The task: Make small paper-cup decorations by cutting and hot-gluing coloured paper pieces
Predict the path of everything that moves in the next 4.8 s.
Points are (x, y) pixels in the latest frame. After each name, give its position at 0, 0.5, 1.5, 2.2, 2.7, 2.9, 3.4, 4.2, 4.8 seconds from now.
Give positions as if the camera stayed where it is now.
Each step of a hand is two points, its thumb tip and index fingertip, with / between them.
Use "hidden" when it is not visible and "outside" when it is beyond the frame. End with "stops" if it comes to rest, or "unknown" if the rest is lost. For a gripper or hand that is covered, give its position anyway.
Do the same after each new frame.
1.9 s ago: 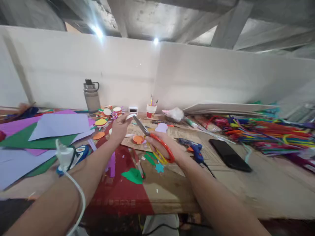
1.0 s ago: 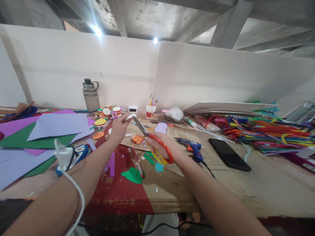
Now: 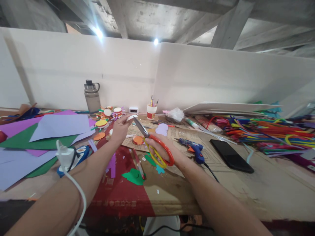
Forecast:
left hand: (134, 119)/(136, 115) (133, 119)/(136, 115) (132, 119)/(135, 116) (133, 121)/(136, 118) (132, 122)/(136, 119) (132, 122)/(136, 119) (132, 122)/(136, 121) (132, 122)/(137, 121) (132, 123)/(136, 125)

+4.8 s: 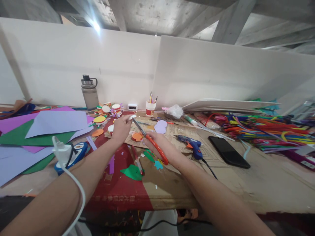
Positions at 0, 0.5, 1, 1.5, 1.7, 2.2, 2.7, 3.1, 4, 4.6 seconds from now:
red and yellow scissors: (149, 140) (150, 139) (155, 132) (153, 134) stops
left hand: (131, 119)/(135, 122) (131, 118)/(134, 116) (132, 116)/(132, 115) (132, 117)/(131, 115) (132, 117)/(131, 115) (134, 118)/(133, 116) stops
right hand: (144, 140)/(147, 144) (144, 140)/(144, 141) (149, 134)/(148, 129) (152, 134)/(149, 127) (152, 134)/(149, 127) (153, 134)/(149, 128) stops

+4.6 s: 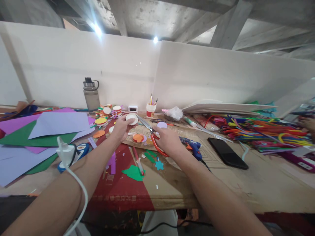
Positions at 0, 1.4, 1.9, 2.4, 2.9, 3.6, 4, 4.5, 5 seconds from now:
white round paper piece: (132, 119) (130, 123) (129, 124) (134, 122) (148, 123) (145, 126) (147, 120) (145, 119) (144, 121)
orange round paper piece: (138, 138) (138, 138) (138, 138) (138, 138) (138, 138) (137, 131) (140, 121) stops
left hand: (137, 120)/(136, 116) (134, 119)/(131, 119) (131, 121)/(129, 119) (137, 120)/(136, 118) (137, 120)/(136, 126) (133, 128)/(132, 127) (142, 123)/(139, 117) (143, 127)/(142, 114) (144, 130)/(145, 115)
right hand: (156, 135)/(153, 129) (157, 141)/(158, 139) (147, 135)/(144, 131) (136, 127)/(135, 116) (146, 124)/(146, 119) (142, 129)/(144, 120) (144, 125)/(147, 114) (144, 125)/(146, 114) (144, 128)/(143, 115)

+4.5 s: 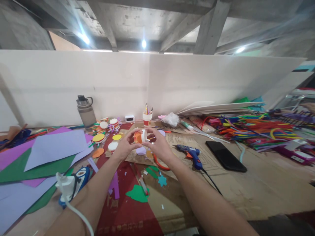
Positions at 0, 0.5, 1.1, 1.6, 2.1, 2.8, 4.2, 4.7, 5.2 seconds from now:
left hand: (142, 145)/(140, 130) (145, 148)/(143, 131) (145, 146)/(142, 130) (144, 147)/(142, 130) (142, 146)/(143, 131) (140, 142)/(144, 133) (146, 145)/(150, 136) (145, 145)/(149, 134) (139, 138)/(142, 130)
right hand: (143, 143)/(144, 130) (144, 145)/(142, 132) (143, 146)/(141, 132) (143, 146)/(141, 133) (141, 148)/(144, 136) (142, 143)/(143, 136) (143, 141)/(146, 137) (143, 143)/(146, 136) (140, 146)/(144, 129)

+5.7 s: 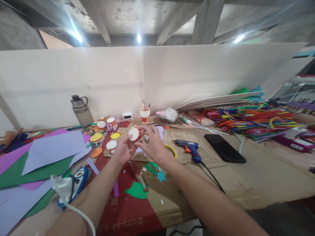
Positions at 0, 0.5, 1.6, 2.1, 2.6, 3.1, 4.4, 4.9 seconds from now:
white round paper piece: (133, 134) (140, 134) (145, 138) (141, 135) (141, 134) (143, 133) (140, 133) (140, 132)
left hand: (135, 135)/(137, 126) (141, 137)/(139, 123) (143, 141)/(143, 128) (142, 138)/(139, 125) (142, 140)/(137, 125) (145, 141)/(139, 127) (142, 141)/(139, 125) (141, 140)/(136, 123)
right hand: (138, 141)/(140, 128) (145, 133)/(146, 134) (149, 133)/(143, 133) (143, 134)/(139, 130) (142, 137)/(138, 129) (144, 138)/(142, 126) (141, 138)/(139, 128) (140, 137)/(139, 128)

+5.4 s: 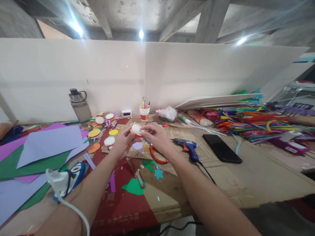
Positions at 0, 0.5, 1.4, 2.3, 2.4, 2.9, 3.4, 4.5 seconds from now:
white round paper piece: (137, 129) (138, 129) (133, 129) (139, 131) (139, 131) (139, 133) (135, 129) (146, 127)
left hand: (136, 132)/(140, 126) (138, 133)/(138, 127) (126, 126)/(137, 128) (140, 140)/(137, 123) (140, 140)/(137, 123) (140, 140)/(138, 125) (127, 128)/(139, 130) (134, 130)/(136, 126)
right hand: (141, 132)/(140, 130) (141, 134)/(140, 136) (144, 130)/(139, 128) (140, 137)/(137, 126) (140, 137)/(137, 126) (139, 138)/(137, 127) (144, 131)/(140, 128) (146, 131)/(147, 123)

